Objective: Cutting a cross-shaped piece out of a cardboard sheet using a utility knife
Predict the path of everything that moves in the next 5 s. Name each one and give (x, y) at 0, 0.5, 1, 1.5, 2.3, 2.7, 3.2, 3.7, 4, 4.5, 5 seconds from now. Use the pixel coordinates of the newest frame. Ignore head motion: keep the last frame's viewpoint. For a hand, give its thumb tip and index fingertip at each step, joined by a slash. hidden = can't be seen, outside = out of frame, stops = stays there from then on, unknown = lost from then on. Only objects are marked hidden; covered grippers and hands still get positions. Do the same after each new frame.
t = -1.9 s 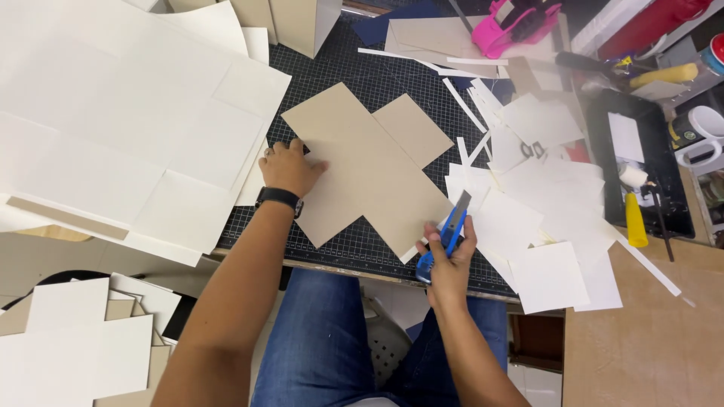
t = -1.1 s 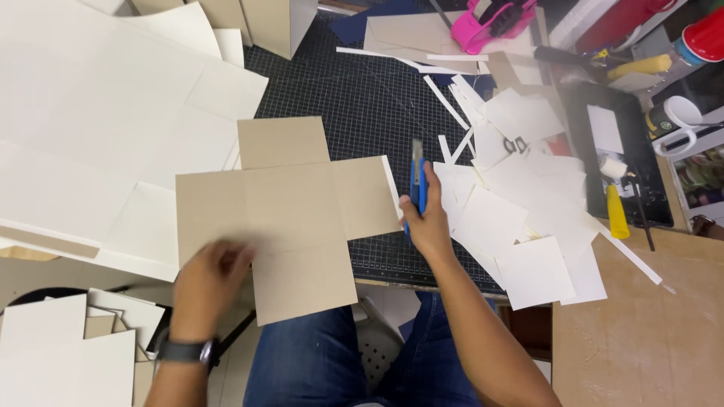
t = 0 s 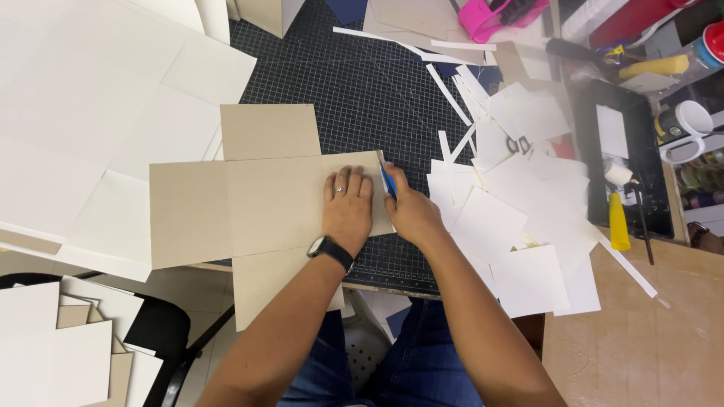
blue utility knife: (388, 181) (395, 211) (404, 251) (410, 271) (431, 242) (450, 250) (453, 255) (450, 247) (451, 244) (454, 250) (454, 253)
cross-shaped cardboard piece: (277, 206) (274, 203) (274, 203) (274, 202) (278, 195) (299, 201) (142, 224) (44, 369) (33, 372) stops
white sheet with cardboard cross: (81, 119) (81, 119) (81, 119) (81, 119) (81, 119) (81, 119) (81, 119) (81, 119) (81, 119) (129, 96) (267, 43)
thin white paper strip: (384, 181) (384, 181) (384, 181) (408, 200) hidden hidden hidden hidden hidden hidden hidden
left hand: (371, 193)/(367, 181) (369, 193)/(366, 181) (368, 193)/(366, 182) (369, 193)/(368, 181) (144, 268)/(158, 278) (147, 289)/(158, 285) outside outside outside (5, 163)/outside (124, 263)/(128, 227)
right hand: (388, 197)/(386, 169) (397, 230)/(393, 202) (405, 272)/(402, 241) (408, 297)/(406, 262) (422, 255)/(428, 223) (441, 260)/(451, 229) (446, 263)/(456, 232) (443, 258)/(452, 229) (444, 256)/(452, 226) (447, 259)/(456, 228) (448, 261)/(455, 230)

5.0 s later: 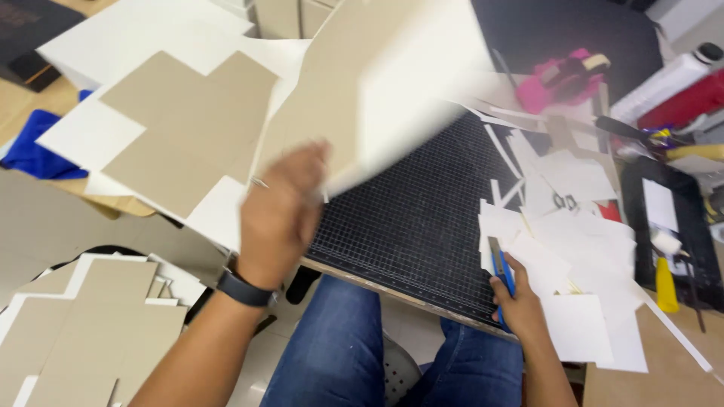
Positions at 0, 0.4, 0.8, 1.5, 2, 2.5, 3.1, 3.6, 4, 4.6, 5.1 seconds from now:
blue utility knife: (501, 274) (512, 268) (451, 238) (435, 227) (435, 230) (443, 263) (454, 289) (463, 263) (410, 232) (405, 228) (402, 225)
white sheet with cardboard cross: (362, 90) (389, 177) (394, 171) (390, 166) (389, 165) (390, 165) (398, 163) (404, 160) (403, 160) (396, 158) (396, 156)
left hand: (308, 188)/(322, 165) (406, 260)/(409, 255) (416, 235)/(415, 220) (416, 230)/(414, 219) (419, 229)/(414, 220) (418, 229)/(413, 219) (407, 226)/(402, 215) (427, 242)/(428, 231) (379, 212)/(380, 201) stops
right hand: (495, 279)/(503, 254) (508, 275)/(520, 253) (449, 253)/(456, 225) (438, 243)/(441, 216) (437, 249)/(436, 223) (444, 284)/(442, 257) (450, 307)/(455, 273) (458, 285)/(470, 253) (412, 251)/(414, 221) (408, 247)/(407, 218) (409, 244)/(405, 219)

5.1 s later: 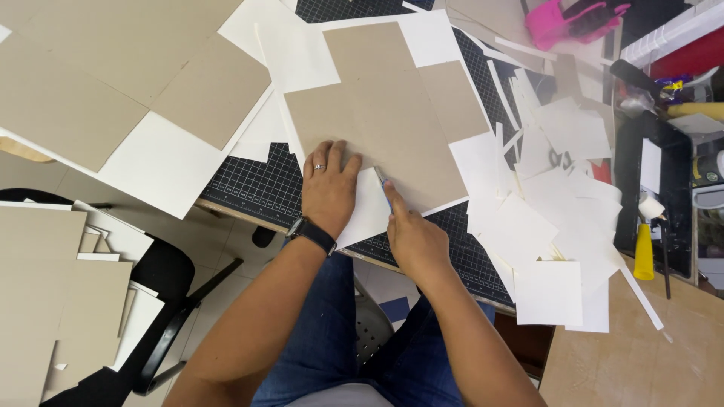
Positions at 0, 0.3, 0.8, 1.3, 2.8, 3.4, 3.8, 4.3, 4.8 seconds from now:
blue utility knife: (387, 194) (392, 205) (403, 230) (417, 261) (481, 216) (477, 192) (472, 175) (418, 220) (447, 218)
white sheet with cardboard cross: (387, 111) (387, 110) (388, 111) (390, 111) (387, 138) (363, 159) (347, 136) stops
left hand: (353, 170)/(356, 161) (354, 169)/(356, 160) (354, 170)/(356, 161) (353, 171)/(357, 156) (316, 73)/(285, 52) (241, 153)/(219, 134) (332, 221)/(331, 186) (385, 254)/(393, 211) (376, 240)/(388, 217)
right hand: (394, 218)/(390, 186) (399, 234)/(396, 200) (410, 261)/(406, 224) (421, 294)/(420, 253) (481, 215)/(506, 202) (476, 195)/(500, 176) (466, 181)/(490, 156) (412, 238)/(421, 206) (442, 236)/(453, 205)

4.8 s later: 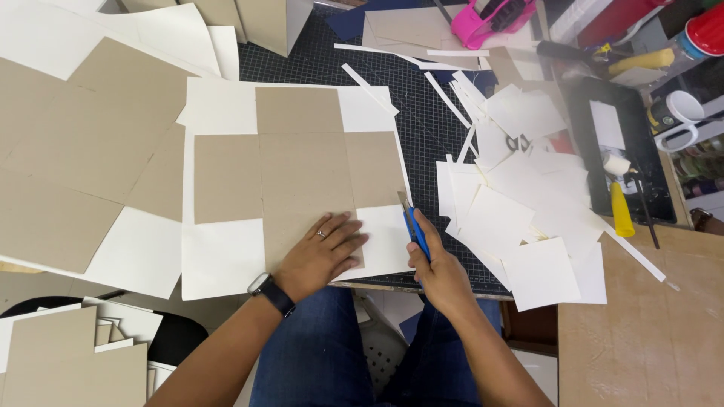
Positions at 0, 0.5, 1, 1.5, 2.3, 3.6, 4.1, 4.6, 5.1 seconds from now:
blue utility knife: (414, 227) (409, 231) (395, 218) (381, 211) (382, 227) (414, 249) (483, 244) (424, 167) (407, 153)
white sheet with cardboard cross: (305, 174) (305, 171) (309, 156) (311, 156) (312, 155) (308, 155) (305, 173) stops
white square paper offcut: hidden hidden hidden hidden hidden (409, 217) (515, 211) (522, 180) (522, 180)
left hand: (359, 263)/(365, 239) (353, 269)/(360, 246) (362, 217)/(358, 199) (363, 210)/(361, 196) (364, 211)/(360, 198) (375, 221)/(375, 208) (371, 241)/(368, 227) (389, 166)/(384, 149) (389, 166)/(383, 149)
right hand: (413, 245)/(418, 214) (410, 252)/(414, 219) (394, 237)/(397, 205) (382, 230)/(381, 198) (389, 252)/(383, 224) (416, 273)/(415, 237) (479, 264)/(484, 234) (421, 182)/(426, 153) (407, 167)/(407, 139)

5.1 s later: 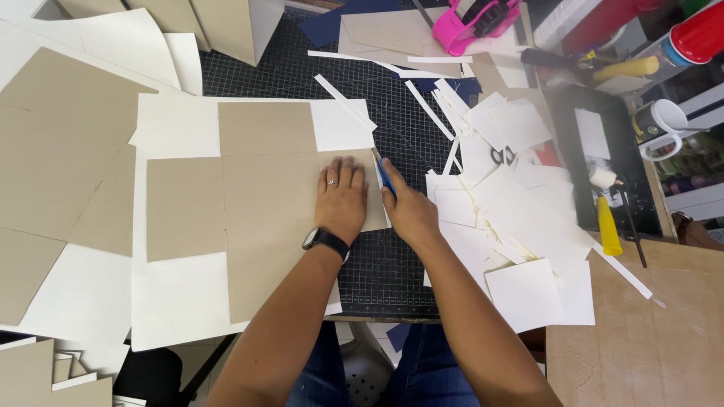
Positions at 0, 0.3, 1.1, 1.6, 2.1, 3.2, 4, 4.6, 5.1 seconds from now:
blue utility knife: (385, 176) (383, 174) (392, 221) (399, 256) (405, 261) (383, 191) (390, 225) (393, 231) (400, 264)
right hand: (384, 192)/(384, 161) (385, 188)/(383, 161) (393, 244)/(390, 217) (401, 284)/(396, 254) (406, 282)/(404, 250) (384, 207)/(382, 183) (393, 246)/(390, 219) (396, 252)/(391, 226) (402, 288)/(396, 260)

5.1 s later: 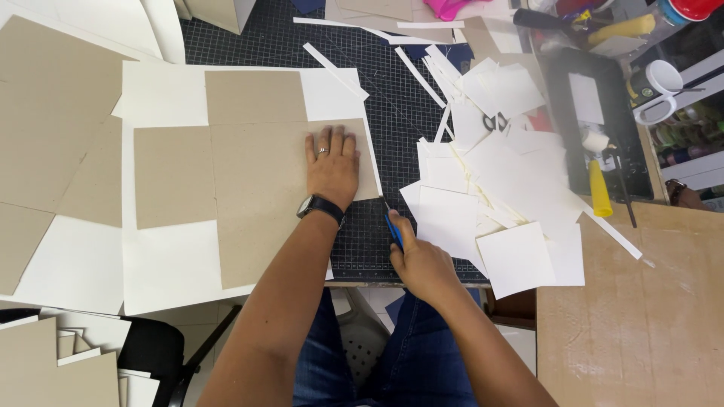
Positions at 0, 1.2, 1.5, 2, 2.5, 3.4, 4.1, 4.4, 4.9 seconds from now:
blue utility knife: (394, 228) (373, 144) (376, 160) (381, 177) (387, 209) (388, 191) (386, 212) (390, 223) (406, 205)
right hand: (396, 252)/(390, 225) (373, 159)/(371, 135) (377, 180)/(374, 156) (383, 197)/(378, 174) (390, 231)/(386, 206) (388, 209)/(387, 182) (387, 231)/(383, 205) (394, 244)/(388, 218) (402, 223)/(403, 202)

